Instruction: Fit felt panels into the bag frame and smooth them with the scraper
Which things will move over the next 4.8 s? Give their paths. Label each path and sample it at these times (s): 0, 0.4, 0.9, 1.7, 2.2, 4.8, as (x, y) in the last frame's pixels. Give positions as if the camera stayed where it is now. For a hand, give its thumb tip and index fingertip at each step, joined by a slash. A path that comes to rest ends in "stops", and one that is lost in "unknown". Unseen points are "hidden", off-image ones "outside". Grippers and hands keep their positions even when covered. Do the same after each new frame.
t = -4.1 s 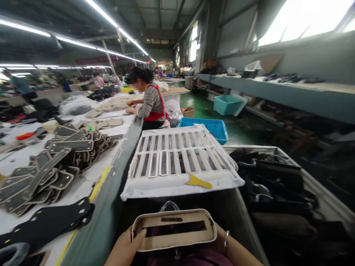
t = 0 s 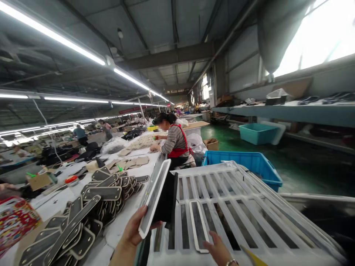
grey felt panel with cream border and black divider: (155, 197) (189, 256) outside outside outside outside
left hand: (148, 208)/(151, 205) outside unknown

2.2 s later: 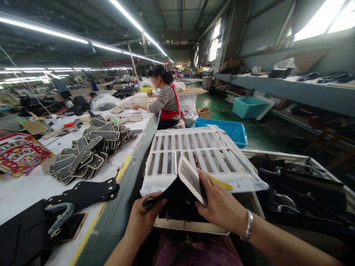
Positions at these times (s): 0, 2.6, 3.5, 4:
handbag shell with cream-edged open frame: (190, 225) (186, 228) (176, 228) (189, 215)
grey felt panel with cream border and black divider: (191, 181) (192, 205) (180, 218) (188, 215)
left hand: (166, 200)/(166, 196) (167, 210)/(171, 211) (154, 212)/(154, 205) (176, 214)/(177, 220)
right hand: (199, 201)/(198, 170) (203, 215)/(196, 186) (186, 235)/(174, 209) (182, 233)/(178, 210)

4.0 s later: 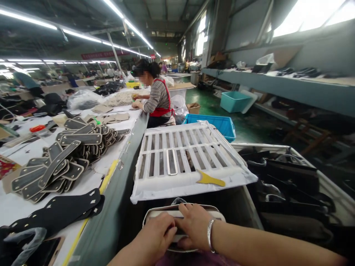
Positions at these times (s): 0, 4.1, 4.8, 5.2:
handbag shell with cream-edged open frame: (183, 228) (188, 223) stops
grey felt panel with cream border and black divider: (182, 225) (188, 223) stops
left hand: (169, 227)/(170, 234) (147, 224)/(145, 235) (149, 218)/(146, 235) (152, 216)/(140, 232)

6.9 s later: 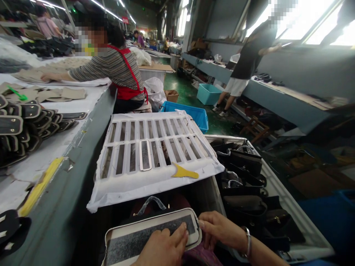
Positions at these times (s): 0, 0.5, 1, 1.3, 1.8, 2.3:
handbag shell with cream-edged open frame: (152, 239) (151, 238) (151, 235) (160, 239) (153, 240) (159, 250)
grey felt panel with cream border and black divider: (152, 238) (151, 238) (151, 235) (161, 236) (153, 237) (162, 239)
left hand: (182, 260)/(188, 233) (180, 256)/(187, 233) (185, 264)/(189, 230) (134, 253)/(142, 231) (108, 245)/(99, 244) (171, 222)/(172, 226)
right hand: (194, 220)/(199, 230) (195, 219)/(202, 233) (188, 221)/(196, 223) (191, 221)/(196, 229) (193, 220)/(197, 226) (186, 216)/(188, 219)

